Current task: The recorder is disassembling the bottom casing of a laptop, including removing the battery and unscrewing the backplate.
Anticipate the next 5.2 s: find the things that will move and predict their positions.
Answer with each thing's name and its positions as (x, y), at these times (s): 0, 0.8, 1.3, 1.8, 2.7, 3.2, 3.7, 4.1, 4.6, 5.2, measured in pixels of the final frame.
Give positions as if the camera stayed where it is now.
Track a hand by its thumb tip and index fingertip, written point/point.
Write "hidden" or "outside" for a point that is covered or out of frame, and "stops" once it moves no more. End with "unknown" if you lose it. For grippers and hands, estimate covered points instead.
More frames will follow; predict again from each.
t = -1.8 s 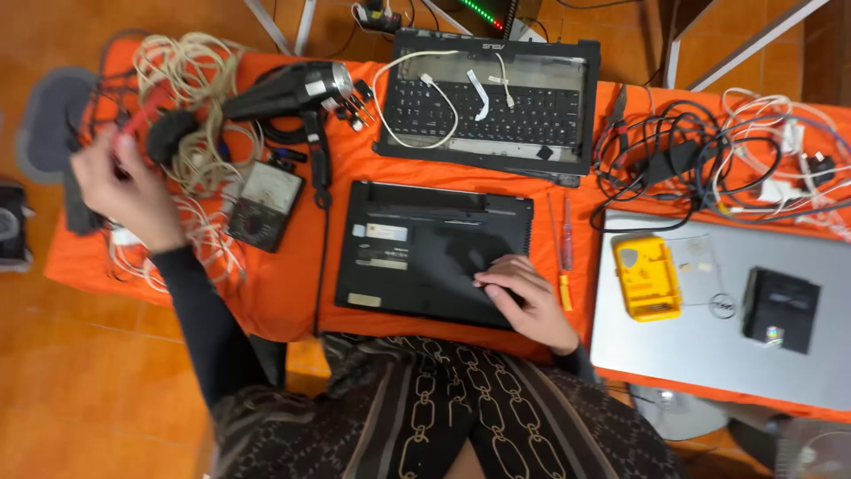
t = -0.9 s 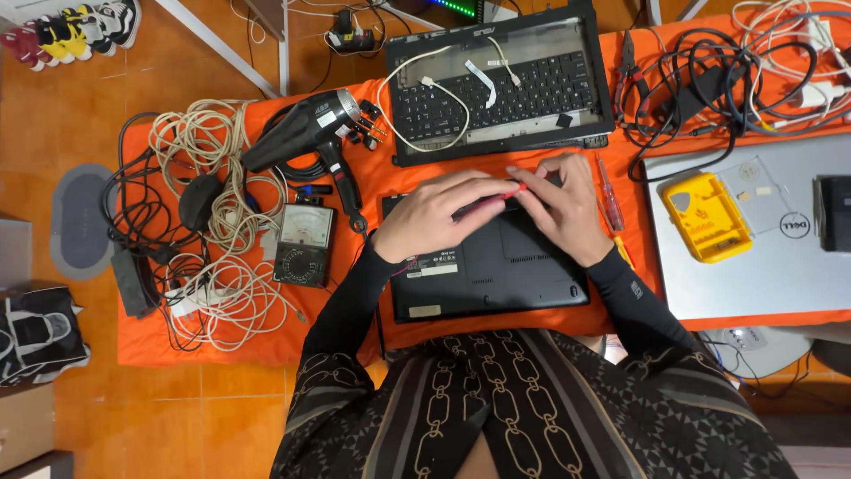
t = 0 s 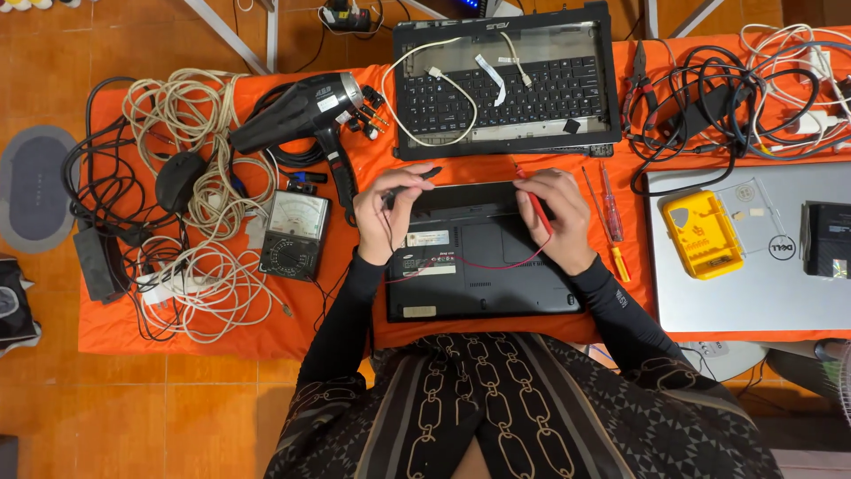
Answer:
red multimeter probe: (535, 204) (540, 207) (549, 198) (532, 205) (519, 216) stops
black multimeter probe: (412, 184) (415, 186) (415, 178) (442, 192) (463, 214) stops
left hand: (420, 187)/(417, 180) (424, 185)/(429, 180) (422, 175)/(427, 172) (459, 195)/(460, 187) (475, 214)/(463, 212) (470, 216)/(475, 208) (478, 223)/(479, 210) stops
right hand: (518, 192)/(520, 184) (520, 198)/(517, 175) (532, 191)/(523, 178) (516, 201)/(508, 202) (503, 211)/(501, 211) (493, 217)/(497, 213) stops

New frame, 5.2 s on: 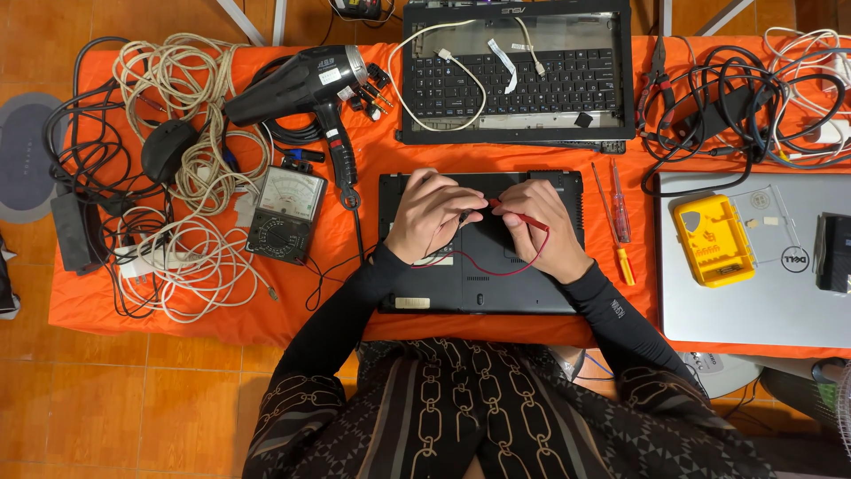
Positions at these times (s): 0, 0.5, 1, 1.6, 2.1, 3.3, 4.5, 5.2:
black multimeter probe: (468, 213) (468, 212) (469, 212) (463, 206) (458, 198) (468, 207) (467, 210) (439, 195)
left hand: (480, 214)/(481, 200) (481, 215)/(482, 200) (480, 213)/(483, 200) (479, 212)/(477, 198) (471, 198)/(470, 189) (481, 210)/(478, 198) (479, 208)/(479, 198) (465, 195)/(463, 189)

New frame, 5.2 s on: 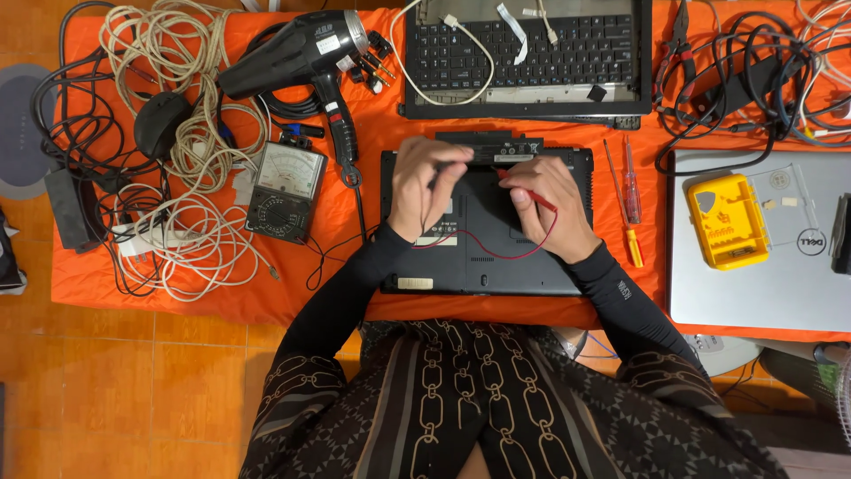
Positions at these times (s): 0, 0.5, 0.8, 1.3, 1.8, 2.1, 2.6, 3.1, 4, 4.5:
red multimeter probe: (532, 194) (541, 185) (524, 181) (483, 197) (412, 145) (256, 130) (100, 126) (149, 121) stops
black multimeter probe: (441, 168) (437, 175) (477, 174) (460, 205) (404, 153) (250, 127) (96, 129) hidden hidden hidden
black laptop battery: (481, 148) (481, 148) (481, 148) (481, 148) (463, 146) (460, 148) (470, 146) (467, 143) (473, 146) (466, 138)
left hand: (470, 169)/(467, 161) (451, 158)/(455, 151) (482, 187)/(498, 173) (491, 205)/(492, 186) (425, 148)/(419, 136) (251, 110)/(223, 112) (76, 108)/(62, 104) (101, 167)/(73, 120) (441, 164)/(431, 127) (439, 147)/(427, 122)
right hand: (509, 186)/(509, 181) (518, 170)/(517, 160) (502, 173)/(501, 162) (490, 190)/(489, 174) (508, 147)/(517, 125) (498, 145)/(513, 113) (496, 150)/(512, 115) (493, 155)/(513, 113) (510, 159)/(510, 131) (513, 154)/(518, 129)

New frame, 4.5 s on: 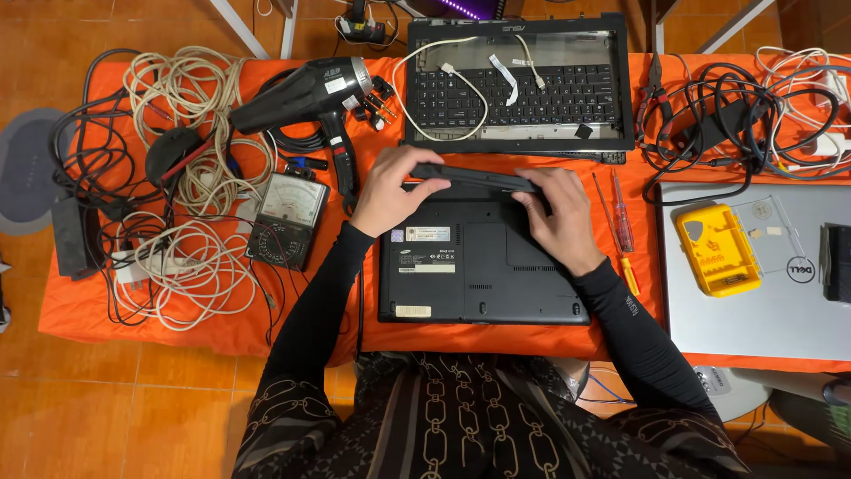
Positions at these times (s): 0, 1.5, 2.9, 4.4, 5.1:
left hand: (448, 188)/(438, 166) (444, 177)/(447, 134) (447, 179)/(451, 137) (448, 187)/(449, 134) (459, 188)/(452, 148)
right hand: (516, 194)/(520, 172) (498, 221)/(508, 177) (501, 225)/(507, 184) (499, 227)/(508, 184) (501, 218)/(520, 177)

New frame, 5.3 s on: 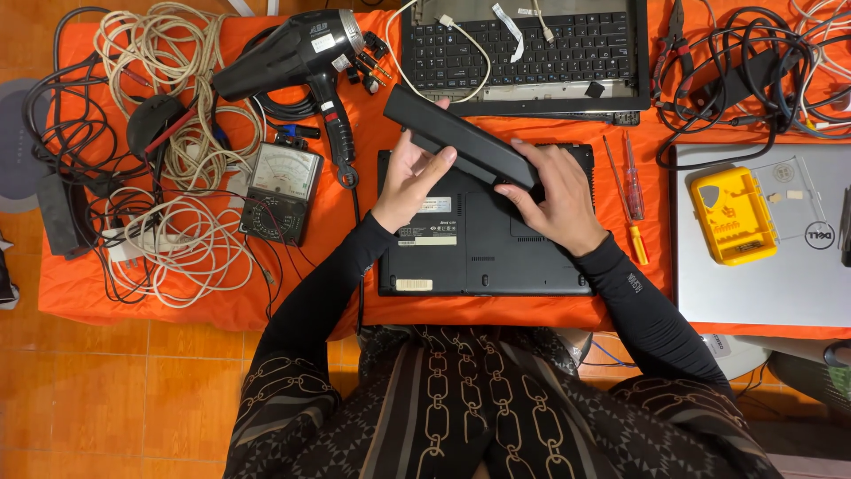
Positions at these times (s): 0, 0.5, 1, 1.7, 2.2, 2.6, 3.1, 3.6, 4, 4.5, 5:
black laptop battery: (461, 140) (457, 139) (457, 144) (465, 151) (474, 145) (477, 143) (547, 84) (646, 101) (632, 101) (636, 67) (643, 76)
left hand: (452, 153)/(443, 105) (451, 164)/(429, 99) (452, 171)/(432, 118) (440, 155)/(435, 141) (406, 134)/(447, 158) (390, 126)/(449, 146) (390, 121)/(435, 97) (394, 111)/(421, 94) (397, 120)/(418, 101) (442, 154)/(455, 145) (443, 155)/(457, 153)
right hand: (497, 191)/(518, 143) (496, 191)/(517, 140) (498, 191)/(516, 146) (519, 175)/(521, 149) (522, 168)/(534, 141) (526, 160)/(529, 133) (597, 118)/(580, 126) (670, 96)/(648, 102) (657, 99)/(639, 106) (651, 96)/(630, 92) (635, 109)/(655, 92)

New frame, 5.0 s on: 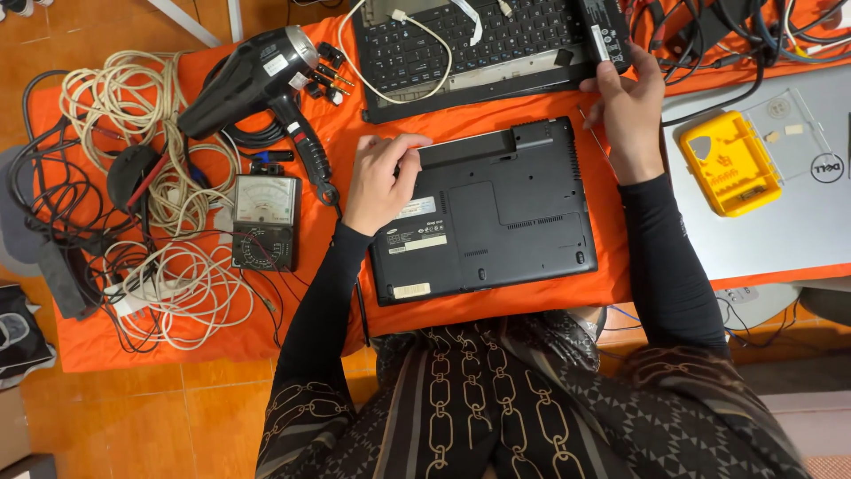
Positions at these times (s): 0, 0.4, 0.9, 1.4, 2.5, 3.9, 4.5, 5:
black laptop battery: (602, 29) (594, 67) stops
left hand: (413, 150)/(426, 145) (406, 148)/(417, 149) (414, 157)/(417, 168) (377, 139)/(388, 160) (355, 119)/(353, 131) (367, 132)/(359, 159) (361, 124)/(371, 143) (367, 120)/(383, 136)
right hand: (606, 63)/(627, 40) (619, 64)/(627, 47) (506, 133)/(498, 136) (491, 145)/(493, 155) (534, 113)/(514, 128) (515, 117)/(527, 118) (518, 121)/(527, 116) (539, 104)/(546, 101)

